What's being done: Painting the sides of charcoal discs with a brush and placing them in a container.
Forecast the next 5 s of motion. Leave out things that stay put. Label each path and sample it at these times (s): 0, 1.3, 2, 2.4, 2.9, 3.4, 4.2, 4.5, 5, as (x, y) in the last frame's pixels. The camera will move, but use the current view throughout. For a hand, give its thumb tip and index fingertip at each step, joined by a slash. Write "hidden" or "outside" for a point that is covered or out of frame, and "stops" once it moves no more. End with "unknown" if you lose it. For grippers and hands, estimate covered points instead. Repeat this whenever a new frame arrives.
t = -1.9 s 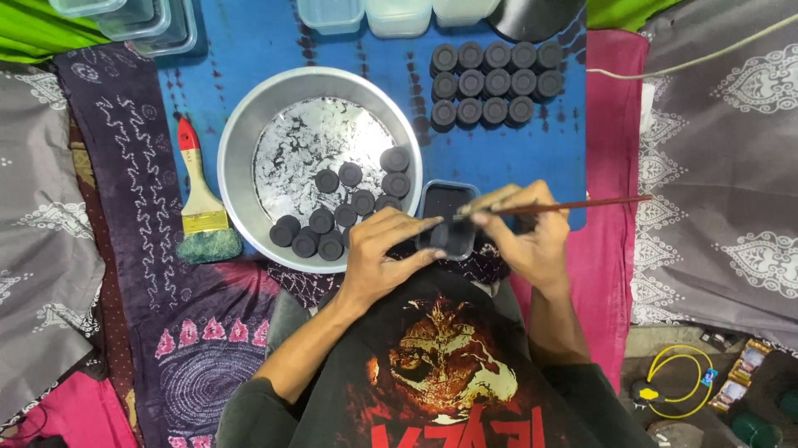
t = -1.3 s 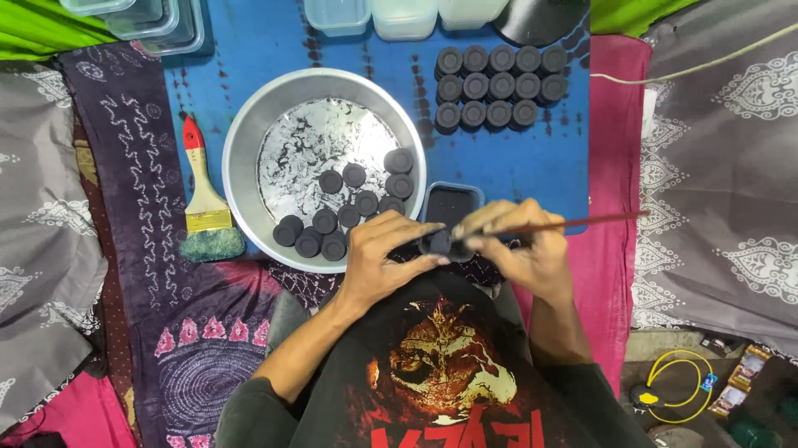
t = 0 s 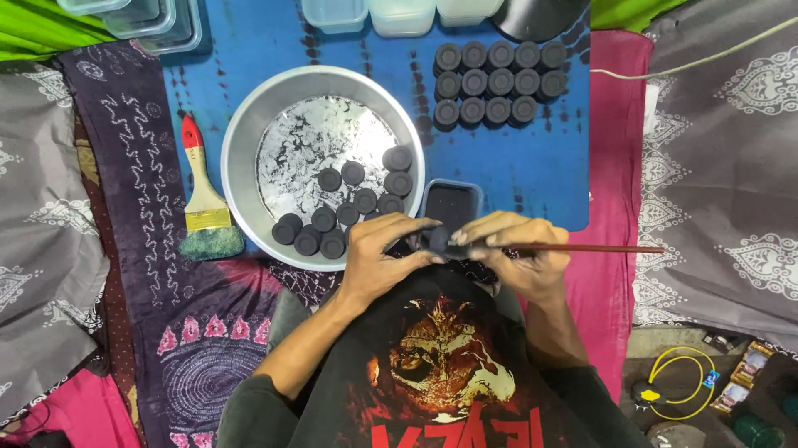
thin paintbrush with dark red handle: (552, 248) (550, 221) (531, 213) (525, 201) (517, 197) (514, 197) (534, 203) (532, 219) (552, 220)
left hand: (446, 253)/(438, 224) (446, 253)/(436, 223) (436, 240)/(424, 212) (436, 247)/(424, 219) (430, 246)/(417, 222) (428, 242)/(417, 222) (439, 247)/(434, 221) (434, 235)/(438, 215) (433, 241)/(434, 218)
right hand: (468, 250)/(488, 247) (488, 227)/(510, 222) (476, 219)/(498, 217) (478, 202)/(495, 203) (465, 207)/(484, 205) (453, 203)/(474, 208) (487, 203)/(503, 207) (468, 216)/(491, 220) (486, 212)/(508, 221)

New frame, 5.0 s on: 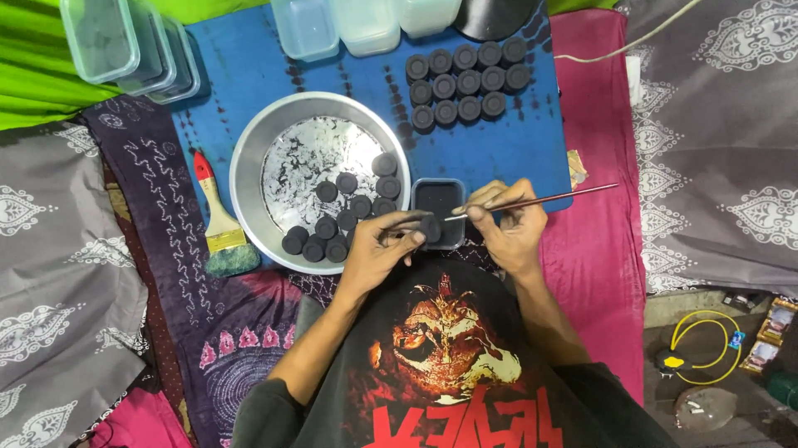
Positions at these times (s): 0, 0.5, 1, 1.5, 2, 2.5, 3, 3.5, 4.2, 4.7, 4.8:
thin paintbrush with dark red handle: (526, 203) (518, 206) (509, 201) (507, 194) (509, 196) (508, 200) (509, 207) (511, 206) (514, 206) (518, 213) (513, 207)
right hand: (466, 203)/(487, 209) (456, 208)/(478, 213) (456, 198)/(475, 202) (457, 197)/(475, 200) (452, 205)/(471, 207) (450, 201)/(468, 205) (450, 213)/(471, 214) (460, 205)/(479, 210) (473, 205)/(487, 210) (482, 214)/(490, 219) (476, 212)/(488, 216)

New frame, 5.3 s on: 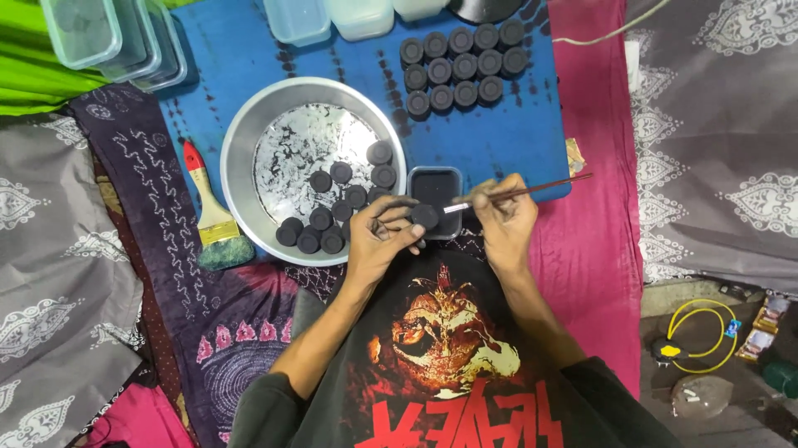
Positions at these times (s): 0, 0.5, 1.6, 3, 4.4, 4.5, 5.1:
right hand: (476, 196)/(488, 199) (454, 204)/(476, 206) (455, 187)/(473, 191) (442, 198)/(461, 199) (438, 201)/(442, 196) stops

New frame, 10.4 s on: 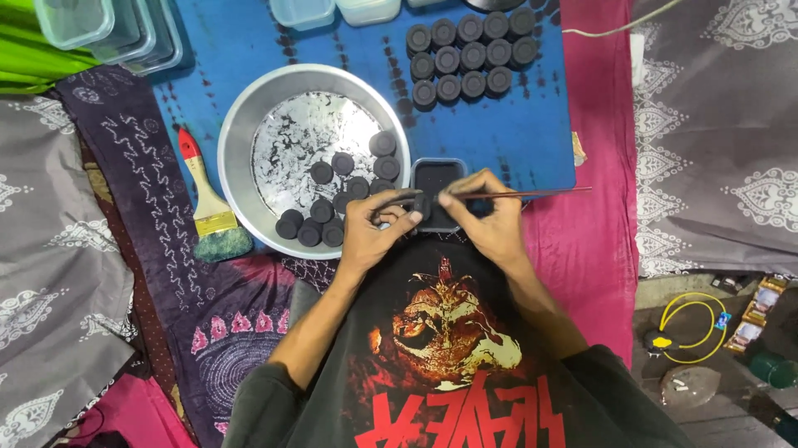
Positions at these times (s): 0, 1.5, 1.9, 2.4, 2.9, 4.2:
thin paintbrush with dark red handle: (509, 194) (521, 203) (523, 195) (527, 200) (523, 196) (523, 204)
right hand: (438, 196)/(454, 194) (448, 206)/(467, 206) (460, 203)/(476, 204) (452, 208)/(471, 210) (451, 205)/(469, 207) (446, 214)/(467, 216)

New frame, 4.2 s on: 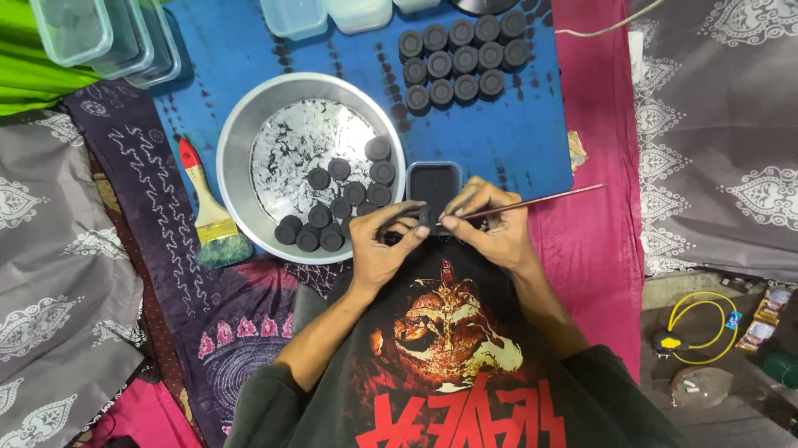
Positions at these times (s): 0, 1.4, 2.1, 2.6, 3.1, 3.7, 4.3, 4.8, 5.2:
thin paintbrush with dark red handle: (516, 205) (513, 191) (514, 199) (510, 188) (514, 192) (513, 185) (512, 191) (514, 199) (513, 201)
right hand: (440, 217)/(461, 219) (441, 202)/(457, 203) (442, 213)/(460, 212) (438, 203)/(454, 202) (440, 197)/(458, 199) (440, 191)/(459, 196) (440, 197)/(462, 202) (436, 209)/(458, 212) (439, 213)/(461, 213)

